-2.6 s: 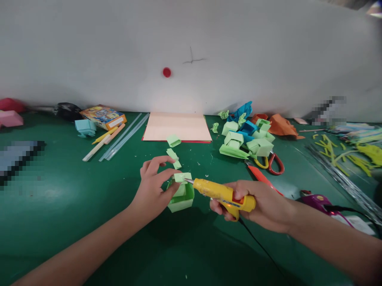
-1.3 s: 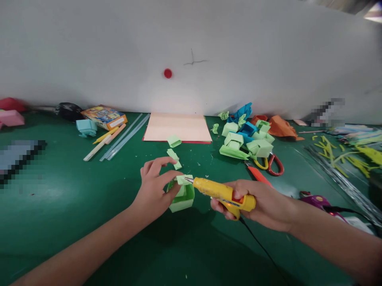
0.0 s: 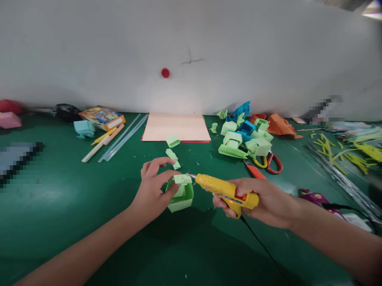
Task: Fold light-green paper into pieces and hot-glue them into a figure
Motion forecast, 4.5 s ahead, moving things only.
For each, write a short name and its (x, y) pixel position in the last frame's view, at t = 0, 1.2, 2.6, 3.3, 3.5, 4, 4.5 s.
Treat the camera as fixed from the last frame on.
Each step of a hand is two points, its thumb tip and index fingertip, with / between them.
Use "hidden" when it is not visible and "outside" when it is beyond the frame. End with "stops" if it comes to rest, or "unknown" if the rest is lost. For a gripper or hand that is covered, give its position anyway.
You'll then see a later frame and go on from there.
yellow hot glue gun: (226, 191) (226, 194) (234, 195) (244, 183) (244, 178) (236, 174) (238, 177)
right hand: (233, 194)/(215, 197) (234, 196)/(218, 202) (242, 197)/(226, 199) (248, 185)/(232, 180) (248, 175)/(229, 174) (237, 189)/(222, 178) (233, 184)/(222, 191)

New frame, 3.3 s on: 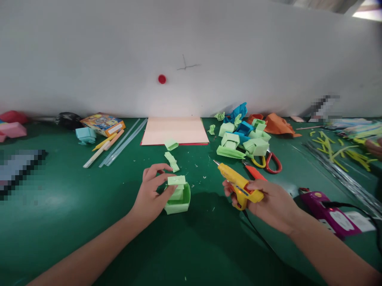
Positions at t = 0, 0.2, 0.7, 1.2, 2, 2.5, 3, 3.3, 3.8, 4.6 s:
yellow hot glue gun: (239, 184) (239, 179) (230, 176) (232, 178) (232, 184) (223, 187) (225, 192) (226, 184) (224, 186) (222, 193)
right hand: (244, 186)/(228, 181) (244, 176)/(226, 175) (233, 190)/(218, 179) (228, 185)/(218, 192) (229, 191)/(219, 197) (216, 196)/(212, 199) (217, 202)/(209, 203) (217, 193)/(214, 192) (229, 195)/(229, 187) (169, 141)/(170, 129)

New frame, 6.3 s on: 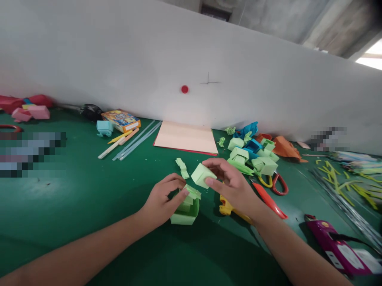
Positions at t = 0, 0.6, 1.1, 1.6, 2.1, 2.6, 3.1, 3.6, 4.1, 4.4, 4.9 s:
light-green paper figure with tray base: (186, 207) (185, 210) (185, 212) (184, 212) (185, 215) (186, 215) (187, 211) (185, 215) (184, 216) stops
small light-green folded paper box: (203, 176) (196, 186) (193, 190) (192, 191) (189, 197) (190, 198) (191, 194) stops
left hand: (186, 188)/(185, 196) (186, 189)/(187, 196) (185, 189)/(184, 198) (186, 190)/(183, 190) (185, 192)/(191, 180) (188, 190)/(194, 187) (185, 184)/(195, 183) (186, 185)/(198, 183) (192, 188)/(199, 188) (191, 190)/(198, 189) (189, 188)/(194, 184)
right hand: (205, 178)/(202, 166) (198, 189)/(196, 174) (195, 194)/(193, 178) (194, 196)/(191, 180) (190, 200)/(188, 184) (191, 199)/(188, 183) (192, 190)/(190, 181) (191, 190)/(193, 172) (191, 196)/(193, 174) stops

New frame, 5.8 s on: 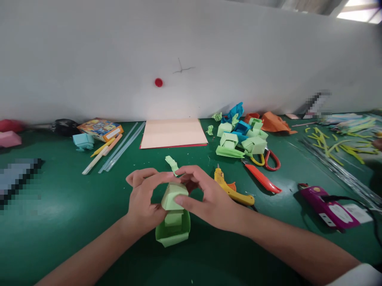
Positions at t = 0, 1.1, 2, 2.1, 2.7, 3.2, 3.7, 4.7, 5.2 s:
yellow hot glue gun: (227, 188) (227, 188) (226, 188) (227, 186) (225, 177) (209, 202) (219, 207) (230, 186) (239, 178)
small light-green folded paper box: (175, 197) (172, 202) (171, 204) (171, 203) (173, 196) (175, 202) (174, 199) (176, 199) (176, 196)
left hand: (176, 189)/(175, 178) (176, 194)/(178, 193) (162, 211)/(173, 190) (162, 213)/(172, 189) (165, 203)/(171, 183) (171, 210)/(179, 194) (176, 204)/(169, 187) (176, 207)/(166, 184) (176, 204)/(167, 183)
right hand: (175, 201)/(175, 175) (179, 209)/(180, 166) (235, 199)/(229, 186) (234, 196)/(229, 184) (230, 189)/(214, 183) (221, 226)/(208, 203) (230, 231)/(208, 214) (227, 200)/(239, 185) (234, 190)/(250, 181)

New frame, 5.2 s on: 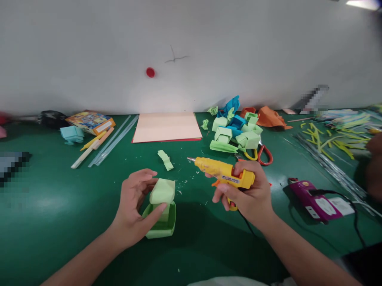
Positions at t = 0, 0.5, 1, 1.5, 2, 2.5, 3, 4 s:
yellow hot glue gun: (226, 174) (221, 181) (214, 194) (214, 200) (214, 198) (212, 200) stops
small light-green folded paper box: (162, 191) (163, 191) (163, 194) (165, 198) (164, 199) stops
left hand: (162, 199)/(153, 178) (164, 200)/(154, 177) (163, 204)/(155, 179) (165, 208)/(157, 184) (165, 208)/(160, 184) (165, 210)/(160, 186) stops
right hand: (219, 185)/(236, 176) (217, 193)/(230, 181) (217, 214)/(227, 199) (215, 216)/(225, 204) (214, 215)/(225, 202) (211, 216)/(221, 204) stops

